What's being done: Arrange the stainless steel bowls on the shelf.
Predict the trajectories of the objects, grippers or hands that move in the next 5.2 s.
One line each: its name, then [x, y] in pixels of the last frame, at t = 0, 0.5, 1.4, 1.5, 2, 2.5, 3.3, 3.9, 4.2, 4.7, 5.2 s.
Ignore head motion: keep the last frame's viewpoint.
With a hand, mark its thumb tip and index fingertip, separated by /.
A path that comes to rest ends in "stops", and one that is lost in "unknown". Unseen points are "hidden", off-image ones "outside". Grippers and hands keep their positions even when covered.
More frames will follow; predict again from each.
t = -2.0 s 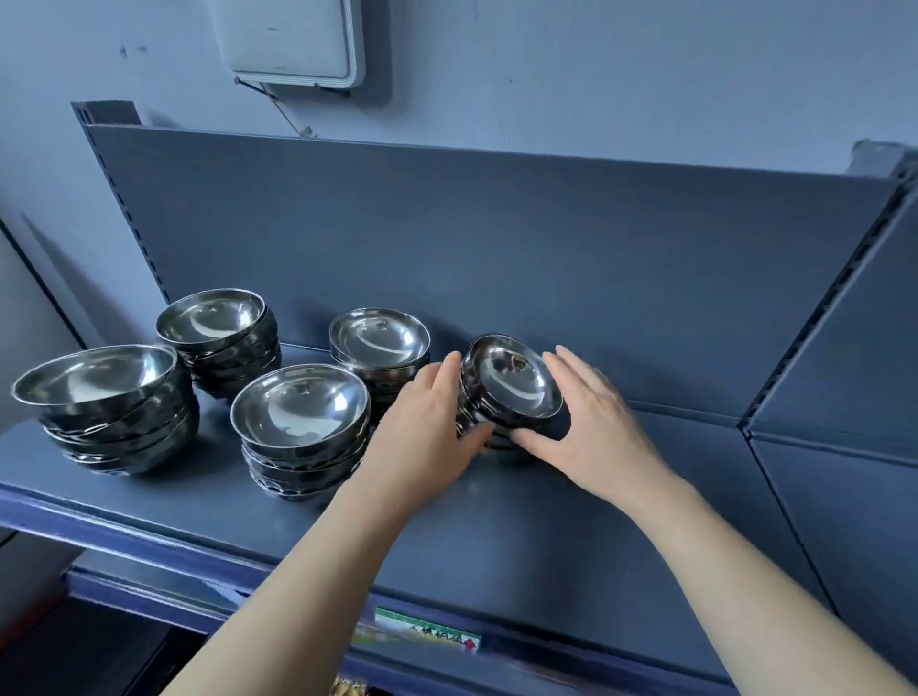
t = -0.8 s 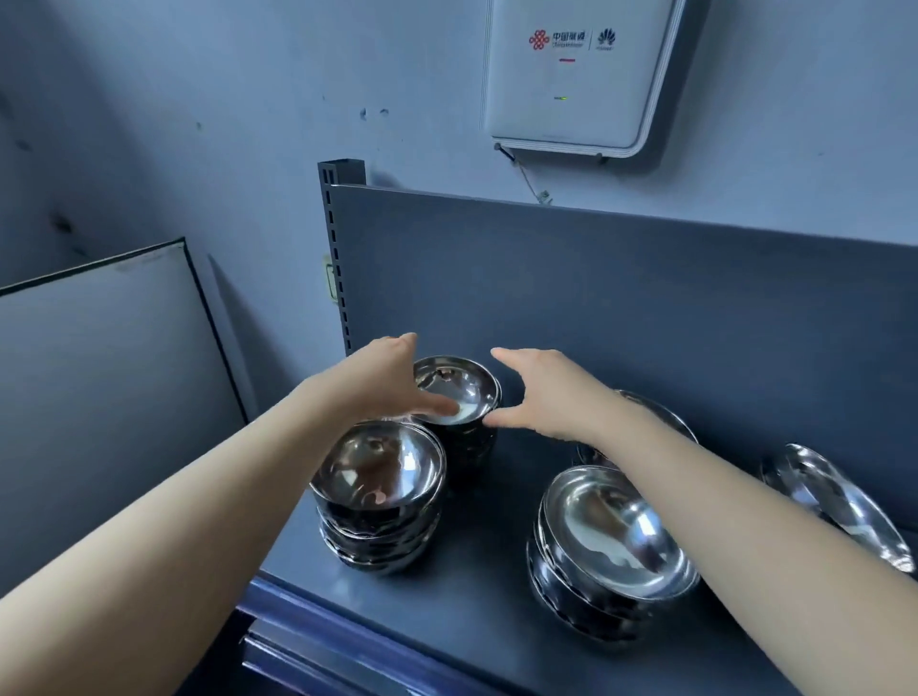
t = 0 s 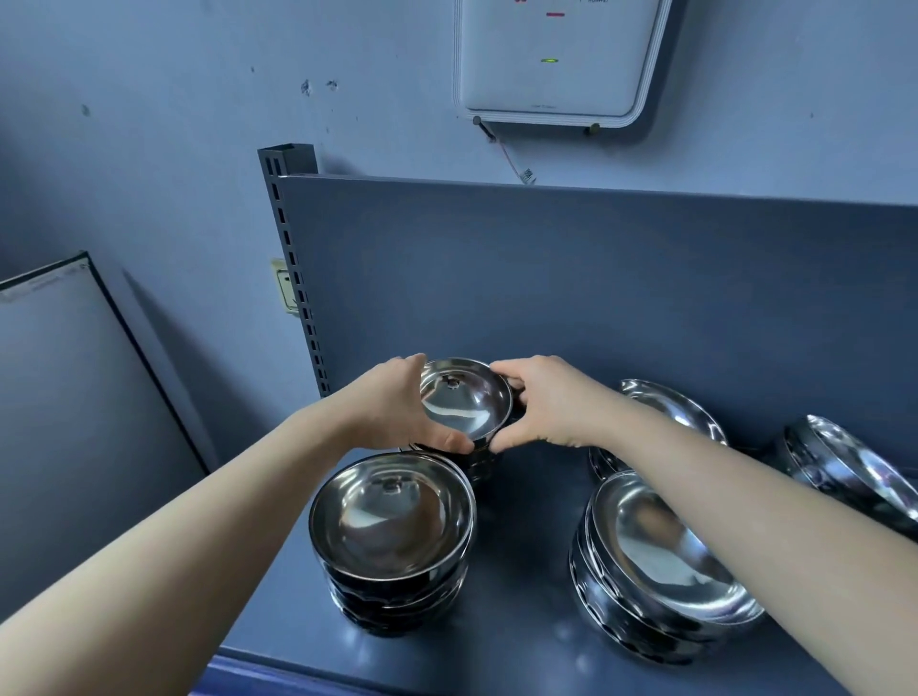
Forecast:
stack of large steel bowls: [393, 538] [393, 538] [393, 538] [393, 538] [393, 538] [393, 538] [393, 538] [408, 534] [408, 524] [411, 529] [404, 532]
left hand: [475, 447]/[437, 383] [461, 452]/[433, 351] [454, 441]/[431, 346] [452, 439]/[431, 338] [458, 450]/[438, 351] [457, 445]/[443, 392] [442, 488]/[390, 378] [445, 607]/[367, 437] [419, 595]/[368, 412] [404, 625]/[372, 436] [415, 603]/[352, 438]
right hand: [486, 450]/[477, 396] [488, 456]/[479, 373] [487, 444]/[491, 389] [484, 447]/[489, 388] [493, 457]/[496, 393] [484, 459]/[499, 400] [466, 480]/[477, 390] [456, 574]/[439, 493] [441, 571]/[431, 493] [444, 580]/[448, 521] [435, 580]/[428, 497]

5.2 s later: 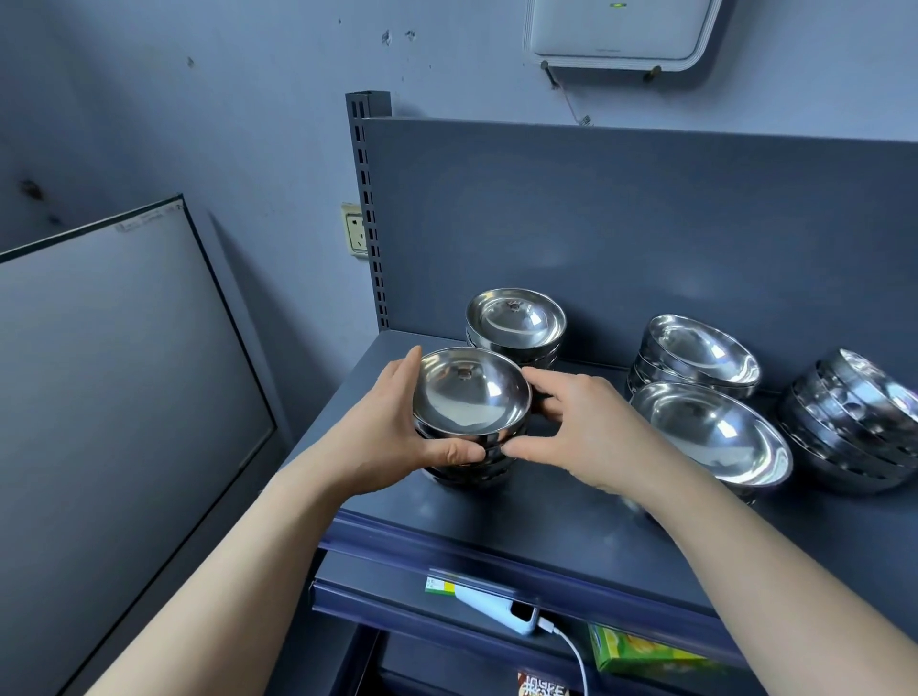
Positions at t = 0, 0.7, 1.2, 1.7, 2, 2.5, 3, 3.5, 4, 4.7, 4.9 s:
stack of large steel bowls: [470, 412] [481, 410] [482, 407] [489, 409] [487, 409] [478, 399] stops
left hand: [485, 452]/[427, 339] [470, 475]/[424, 334] [481, 463]/[424, 333] [489, 457]/[464, 357] [486, 441]/[443, 335] [692, 339]/[640, 317] [689, 357]/[658, 346] [668, 334]/[650, 339] [688, 333]/[648, 348] [671, 323]/[632, 341] [668, 324]/[632, 341]
right hand: [498, 446]/[492, 384] [500, 463]/[520, 368] [500, 456]/[526, 359] [503, 453]/[532, 375] [515, 440]/[532, 385] [749, 376]/[773, 341] [740, 402]/[738, 365] [736, 393]/[735, 349] [728, 411]/[728, 353] [713, 399]/[726, 346] [713, 399]/[728, 347]

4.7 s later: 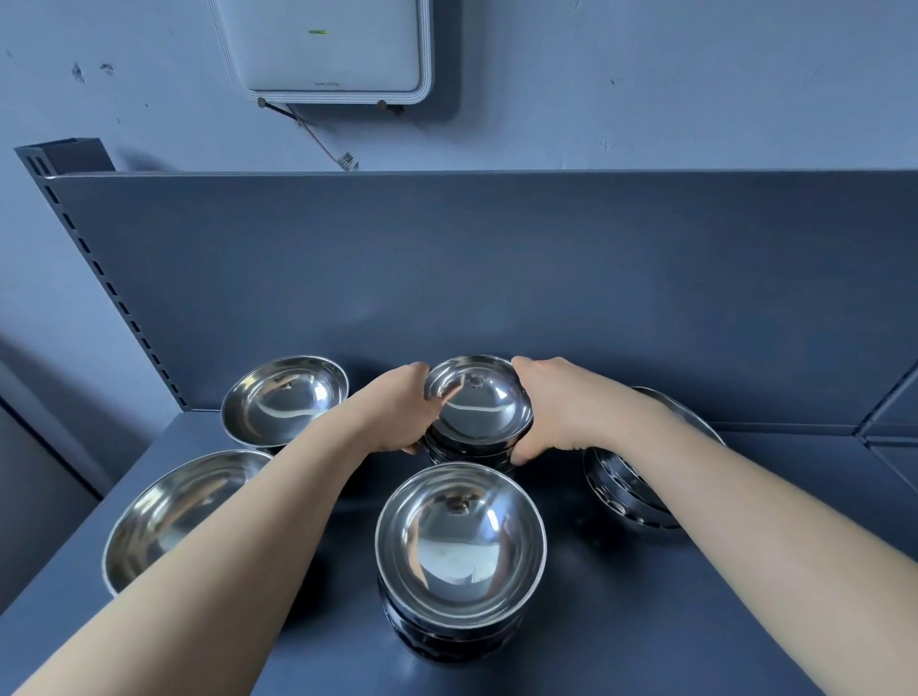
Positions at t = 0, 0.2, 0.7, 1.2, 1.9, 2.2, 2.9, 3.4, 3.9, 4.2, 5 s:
stack of large steel bowls: [459, 558] [459, 558] [459, 558] [461, 568] [462, 543] stops
left hand: [462, 382]/[433, 402] [459, 383]/[431, 403] [448, 410]/[429, 348] [475, 666]/[438, 554] [466, 627]/[408, 454] [472, 629]/[408, 442] [465, 629]/[399, 440] [447, 662]/[395, 471] [457, 672]/[417, 487] [461, 668]/[392, 468] [460, 633]/[398, 464]
right hand: [509, 465]/[523, 398] [509, 466]/[525, 399] [522, 448]/[527, 369] [504, 643]/[485, 547] [525, 601]/[509, 516] [519, 600]/[512, 524] [517, 606]/[489, 512] [505, 628]/[489, 505] [508, 623]/[493, 507] [511, 628]/[500, 524] [502, 626]/[490, 522]

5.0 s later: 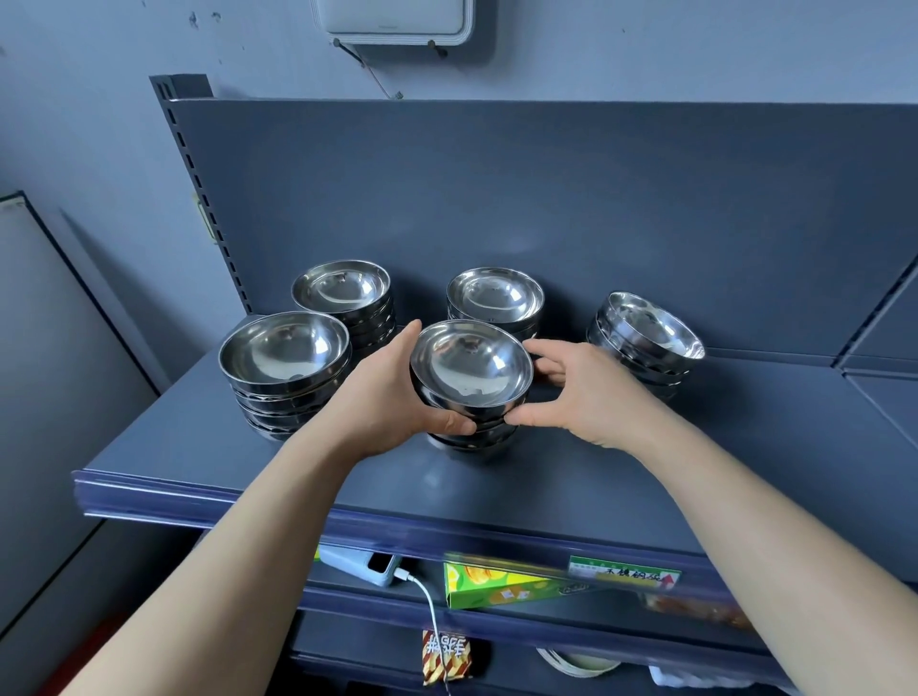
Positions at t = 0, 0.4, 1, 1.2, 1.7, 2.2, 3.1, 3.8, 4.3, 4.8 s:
left hand: [469, 430]/[429, 321] [477, 428]/[420, 316] [483, 415]/[451, 341] [468, 458]/[448, 353] [467, 444]/[452, 355] [478, 429]/[456, 373] [468, 452]/[449, 372] [483, 430]/[461, 356] [564, 324]/[527, 269] [640, 365]/[623, 323]
right hand: [500, 420]/[496, 358] [504, 417]/[498, 364] [503, 411]/[496, 347] [504, 436]/[503, 378] [505, 438]/[506, 384] [509, 419]/[511, 361] [513, 442]/[514, 385] [508, 424]/[511, 373] [648, 355]/[668, 321] [681, 381]/[683, 333]

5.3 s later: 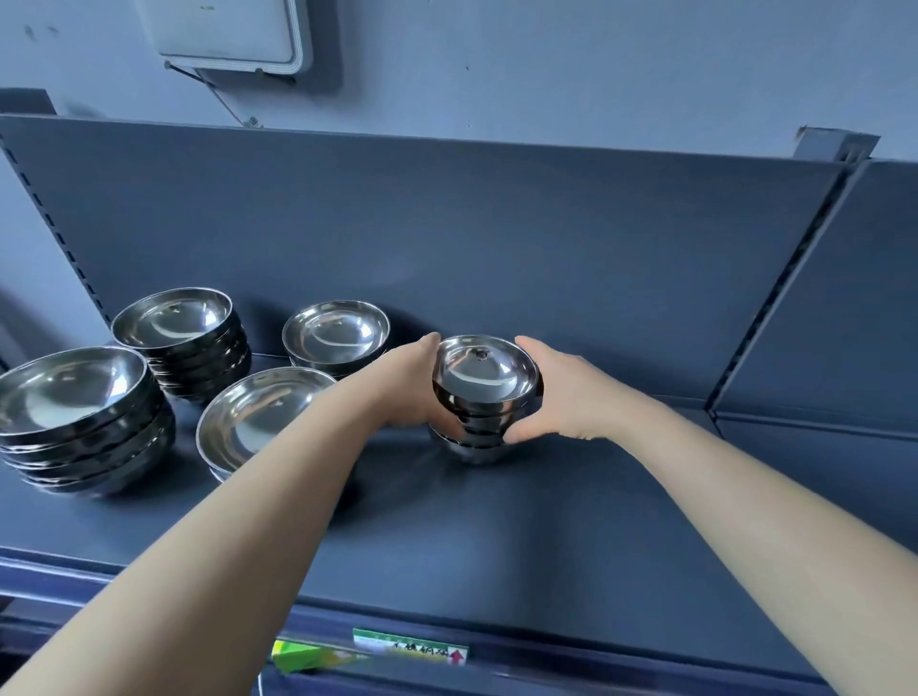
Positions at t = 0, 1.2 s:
right hand: [498, 444]/[509, 356] [503, 428]/[525, 390]

